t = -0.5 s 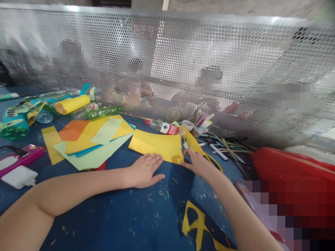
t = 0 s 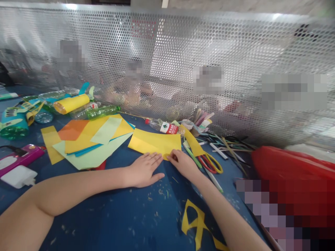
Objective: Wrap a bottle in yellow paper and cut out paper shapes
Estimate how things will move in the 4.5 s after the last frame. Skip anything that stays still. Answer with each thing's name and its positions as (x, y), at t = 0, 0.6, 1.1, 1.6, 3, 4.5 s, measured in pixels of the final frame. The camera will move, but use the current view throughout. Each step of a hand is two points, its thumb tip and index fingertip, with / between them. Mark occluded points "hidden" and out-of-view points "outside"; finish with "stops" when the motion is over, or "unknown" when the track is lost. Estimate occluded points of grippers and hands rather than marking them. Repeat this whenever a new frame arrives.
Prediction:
yellow paper sheet: (155, 144) (155, 144) (155, 145) (156, 145) (165, 142) (156, 143)
red and yellow scissors: (208, 160) (208, 160) (208, 160) (208, 160) (208, 160) (194, 153)
left hand: (165, 175)/(164, 158) (163, 180)/(149, 153) (160, 180)/(138, 151) (158, 167)/(133, 160) unknown
right hand: (168, 156)/(172, 160) (169, 157)/(173, 160) (170, 157)/(173, 161) (171, 158)/(173, 161) (177, 146)/(175, 144) (196, 146)/(193, 147)

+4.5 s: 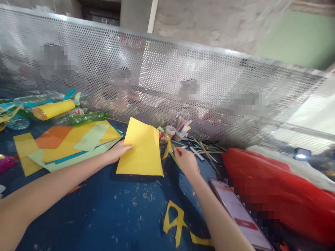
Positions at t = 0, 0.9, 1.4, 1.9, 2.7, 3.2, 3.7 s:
yellow paper sheet: (141, 149) (145, 148) (133, 128) (143, 156) (142, 142) (134, 125) (126, 120)
red and yellow scissors: (175, 156) (190, 148) (173, 148) (173, 149) (172, 151) (172, 151) (166, 158)
small yellow paper scrap: (167, 148) (175, 147) stops
left hand: (137, 146)/(138, 142) (139, 143)/(141, 141) (128, 130)/(130, 128) (135, 149)/(138, 148) (132, 143)/(135, 139) (127, 132)/(128, 128) (121, 127)/(120, 123)
right hand: (177, 149)/(175, 151) (181, 146)/(186, 149) (173, 136)/(165, 149) unknown

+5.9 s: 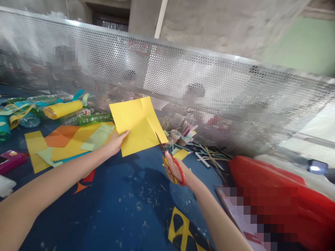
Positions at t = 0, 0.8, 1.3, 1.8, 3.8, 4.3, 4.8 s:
yellow paper sheet: (137, 125) (138, 127) (141, 129) (142, 129) (142, 130) (145, 133) (146, 133)
left hand: (131, 131)/(130, 127) (130, 131)/(130, 129) (134, 133)/(134, 129) (134, 132)/(134, 128) (135, 134)/(136, 130) (136, 135)/(137, 132) (137, 136)/(138, 134)

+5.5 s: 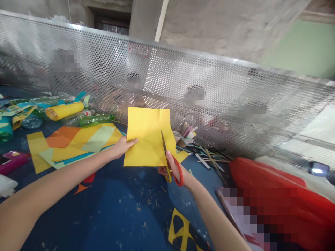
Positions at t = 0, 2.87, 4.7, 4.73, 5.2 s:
yellow paper sheet: (149, 137) (151, 142) stops
left hand: (139, 140)/(140, 137) (142, 144)/(144, 140) stops

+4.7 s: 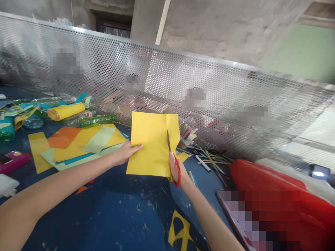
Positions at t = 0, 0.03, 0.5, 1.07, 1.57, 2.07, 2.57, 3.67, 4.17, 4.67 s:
yellow paper sheet: (152, 144) (152, 144) (152, 144) (152, 148) (154, 151) stops
left hand: (144, 146)/(146, 143) (144, 146)/(146, 143) (144, 146)/(146, 142) (145, 148)/(147, 146) (146, 151)/(149, 149) stops
right hand: (169, 151)/(162, 162) (169, 151)/(162, 162) (169, 151)/(164, 165) (169, 150)/(163, 159) (172, 149)/(165, 154) (173, 148)/(165, 154) (173, 148)/(165, 155) (173, 149)/(164, 156) (173, 149)/(165, 159) (173, 149)/(166, 161)

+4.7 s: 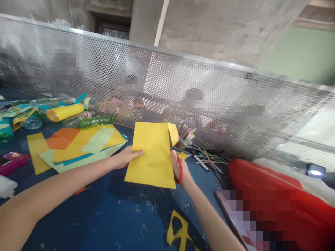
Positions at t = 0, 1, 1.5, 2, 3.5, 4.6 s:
yellow paper sheet: (151, 153) (151, 153) (151, 153) (151, 159) (153, 161) (149, 151)

